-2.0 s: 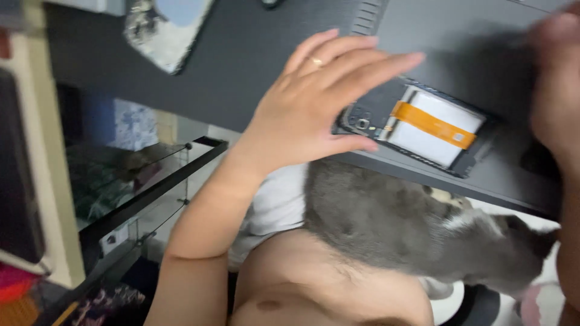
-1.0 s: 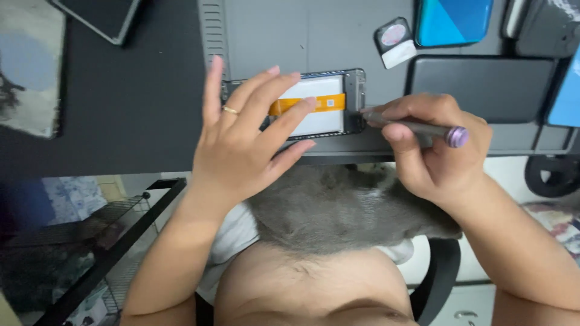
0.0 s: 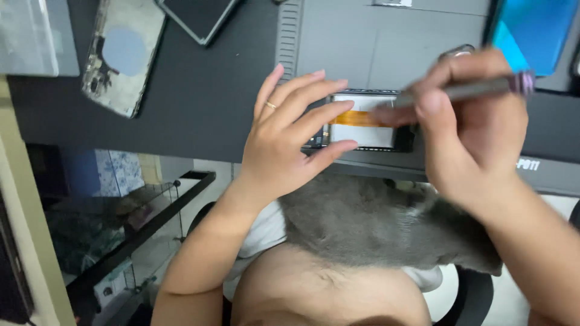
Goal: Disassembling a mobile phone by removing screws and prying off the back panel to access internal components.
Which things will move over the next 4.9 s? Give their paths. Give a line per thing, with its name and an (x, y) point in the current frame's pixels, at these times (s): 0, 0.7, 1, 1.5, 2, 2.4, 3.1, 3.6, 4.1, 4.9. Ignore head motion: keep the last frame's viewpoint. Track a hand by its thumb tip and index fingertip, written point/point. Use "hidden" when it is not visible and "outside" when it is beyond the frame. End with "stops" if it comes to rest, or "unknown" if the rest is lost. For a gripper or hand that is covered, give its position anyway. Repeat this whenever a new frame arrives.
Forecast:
opened phone with white battery and orange flex cable: (346, 120) (347, 121) (347, 122) (342, 128) (347, 128) (352, 128) (365, 132) stops
silver precision screwdriver with purple cap: (458, 92) (417, 140) (416, 152) (465, 129) (466, 149) (454, 151) hidden hidden hidden (424, 138)
left hand: (359, 143)/(350, 110) (344, 149)/(339, 144) (345, 147)/(336, 144) (354, 157)/(345, 113) (353, 151)/(350, 109) (359, 155)/(358, 113) (370, 162)/(374, 119) (368, 160)/(368, 122) (370, 159)/(368, 123) (363, 156)/(364, 129)
right hand: (424, 90)/(423, 93) (398, 143)/(401, 128) (391, 154)/(399, 137) (455, 125)/(460, 119) (442, 145)/(453, 130) (418, 151)/(438, 131) (484, 143)/(471, 149) (504, 146)/(469, 143) (493, 150)/(479, 175) (492, 166)/(478, 177)

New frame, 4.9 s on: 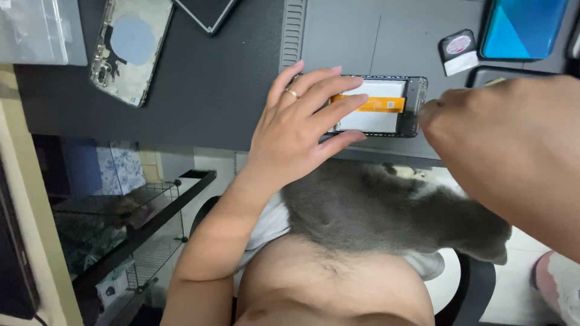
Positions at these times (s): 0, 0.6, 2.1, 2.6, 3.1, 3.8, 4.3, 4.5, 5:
opened phone with white battery and orange flex cable: (361, 106) (357, 104) (352, 106) (349, 107) (353, 107) (355, 105) stops
silver precision screwdriver with purple cap: (422, 112) (423, 140) (415, 136) (428, 133) hidden hidden (419, 139) (418, 141) (426, 143)
left hand: (363, 132)/(363, 102) (361, 129)/(360, 104) (358, 133)/(354, 105) (355, 134)/(350, 104) (356, 134)/(353, 106) (359, 133)/(355, 106) stops
right hand: (489, 134)/(476, 147) (475, 154)/(476, 162) (481, 154)/(463, 161) (445, 131)/(460, 147) (451, 152)/(443, 162) (415, 135)/(471, 161) (447, 143)/(464, 157) (468, 155)/(459, 160) (446, 143)/(469, 159)

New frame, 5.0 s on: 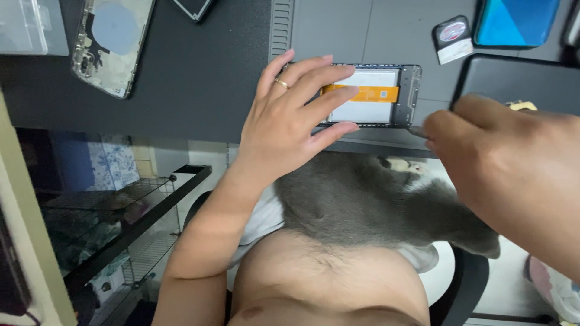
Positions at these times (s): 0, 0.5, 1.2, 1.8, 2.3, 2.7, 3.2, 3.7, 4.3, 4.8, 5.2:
opened phone with white battery and orange flex cable: (352, 95) (367, 81) (403, 94) (400, 101) (385, 129) (374, 130) (403, 114) (396, 116) (375, 112) stops
silver precision screwdriver with purple cap: (420, 132) (482, 73) outside outside (517, 13) (552, 5) outside outside (516, 99) (509, 103) (493, 95)
left hand: (356, 122)/(351, 95) (373, 113)/(368, 83) (404, 125)/(415, 74) (400, 121)/(407, 99) (381, 145)/(373, 156) (349, 123)/(361, 125) (394, 133)/(412, 92) (401, 141)/(409, 79) (389, 139)/(393, 81) (392, 137)/(387, 87) (419, 110)/(424, 84)
right hand: (441, 133)/(464, 148) outside/(565, 11) outside outside outside/(506, 37) unknown

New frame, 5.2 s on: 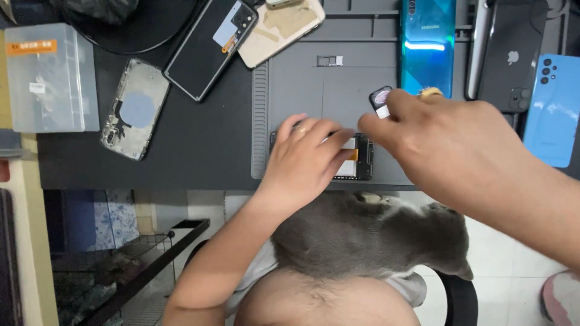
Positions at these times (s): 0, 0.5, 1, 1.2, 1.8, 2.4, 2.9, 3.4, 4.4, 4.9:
silver precision screwdriver with purple cap: (390, 140) (381, 135) (376, 134) (387, 133) (384, 133) (384, 137) (386, 137) (383, 133) (371, 137) (371, 136)
left hand: (351, 152)/(351, 135) (351, 143)/(357, 133) (354, 143)/(358, 132) (352, 141)/(359, 135) (352, 140)/(349, 141) (354, 126)/(355, 142) (359, 124)/(359, 140) (358, 153)/(356, 139) (353, 154)/(356, 144) (351, 152)/(354, 145)
right hand: (420, 131)/(390, 131) (378, 141)/(422, 150) (410, 128)/(395, 136) (430, 123)/(421, 147) (422, 128)/(417, 145) (429, 132)/(424, 154) (420, 132)/(422, 151) (390, 142)/(419, 149) (377, 143)/(406, 149) (380, 144)/(402, 146)

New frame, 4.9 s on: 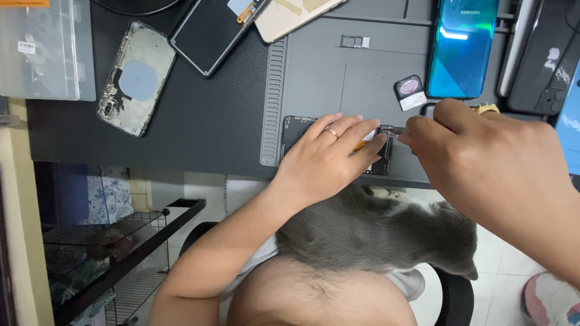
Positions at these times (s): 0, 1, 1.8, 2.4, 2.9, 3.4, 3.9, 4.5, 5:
opened phone with white battery and orange flex cable: (337, 146) (338, 147) (336, 148) (337, 150) (339, 150) (340, 149) (354, 147) (362, 149) (343, 155)
silver precision screwdriver with purple cap: (400, 130) (384, 129) (409, 125) (430, 121) (416, 132) (411, 135) hidden hidden hidden
left hand: (377, 147)/(381, 139) (376, 148)/(380, 140) (375, 150)/(379, 141) (379, 158)/(384, 134) (379, 156)/(381, 136) (383, 158)/(383, 136) (401, 181)/(401, 137) (408, 184)/(410, 140) unknown
right hand: (409, 140)/(435, 144) (446, 130)/(422, 138) (445, 132)/(436, 157) (445, 127)/(430, 109) (428, 131)/(435, 124) (416, 134)/(441, 143) (442, 147)/(437, 157) (467, 145)/(459, 154) unknown

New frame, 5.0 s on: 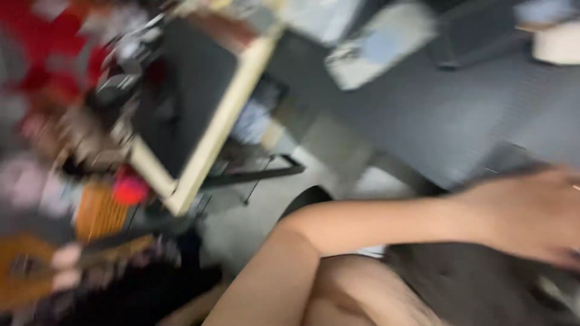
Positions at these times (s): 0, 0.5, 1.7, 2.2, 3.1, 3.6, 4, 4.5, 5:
opened phone with white battery and orange flex cable: (574, 203) (536, 198) (570, 195) (574, 197) outside outside outside outside outside

